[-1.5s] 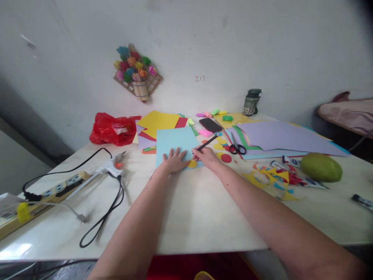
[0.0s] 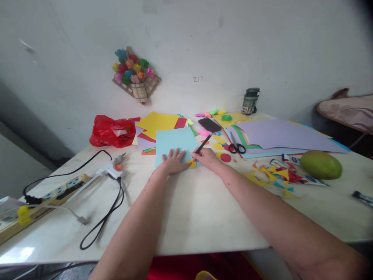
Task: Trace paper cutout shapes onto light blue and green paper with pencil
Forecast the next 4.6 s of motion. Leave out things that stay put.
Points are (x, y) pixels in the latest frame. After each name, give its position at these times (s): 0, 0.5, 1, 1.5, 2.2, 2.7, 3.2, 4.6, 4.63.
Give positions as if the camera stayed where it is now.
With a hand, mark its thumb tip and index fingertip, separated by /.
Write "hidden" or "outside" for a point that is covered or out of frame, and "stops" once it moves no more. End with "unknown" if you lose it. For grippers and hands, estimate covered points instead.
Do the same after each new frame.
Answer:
black pencil: (202, 145) (198, 144) stops
right hand: (192, 154)/(193, 157) (187, 155)/(189, 156) stops

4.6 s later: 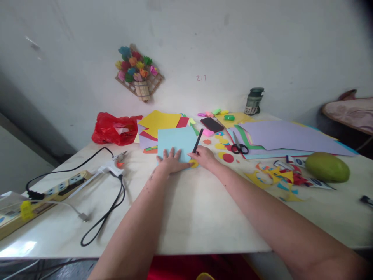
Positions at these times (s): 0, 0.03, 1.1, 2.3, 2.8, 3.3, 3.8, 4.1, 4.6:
right hand: (189, 154)/(192, 155) (189, 154)/(192, 155) (191, 153)/(194, 155) (193, 153)/(196, 155) (192, 153)/(196, 156) (194, 153)/(197, 156) stops

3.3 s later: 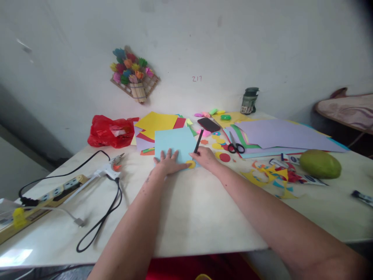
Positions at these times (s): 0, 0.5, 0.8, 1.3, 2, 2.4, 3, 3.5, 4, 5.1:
right hand: (190, 153)/(194, 156) (192, 154)/(194, 156) (192, 154)/(195, 156) (193, 154)/(195, 157) (194, 155)/(195, 157) (193, 156)/(195, 158) (192, 157)/(194, 158) (190, 159)/(192, 159) stops

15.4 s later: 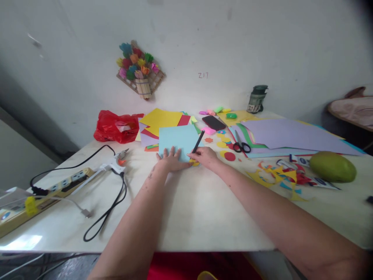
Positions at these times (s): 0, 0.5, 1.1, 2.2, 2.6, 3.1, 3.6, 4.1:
black pencil: (198, 143) (196, 143) (195, 143) (196, 143) (196, 143) (207, 139) (208, 154) (212, 151)
yellow paper circle cutout: (195, 163) (195, 163) (195, 163) (195, 163) (195, 163) (195, 163) (195, 163) (197, 154)
right hand: (189, 155)/(191, 156) (187, 156)/(190, 156) (186, 156)/(190, 157) (187, 155)/(191, 156) (188, 154)/(191, 156) (196, 146)/(195, 148) (200, 154)/(198, 150) (204, 146)/(202, 143)

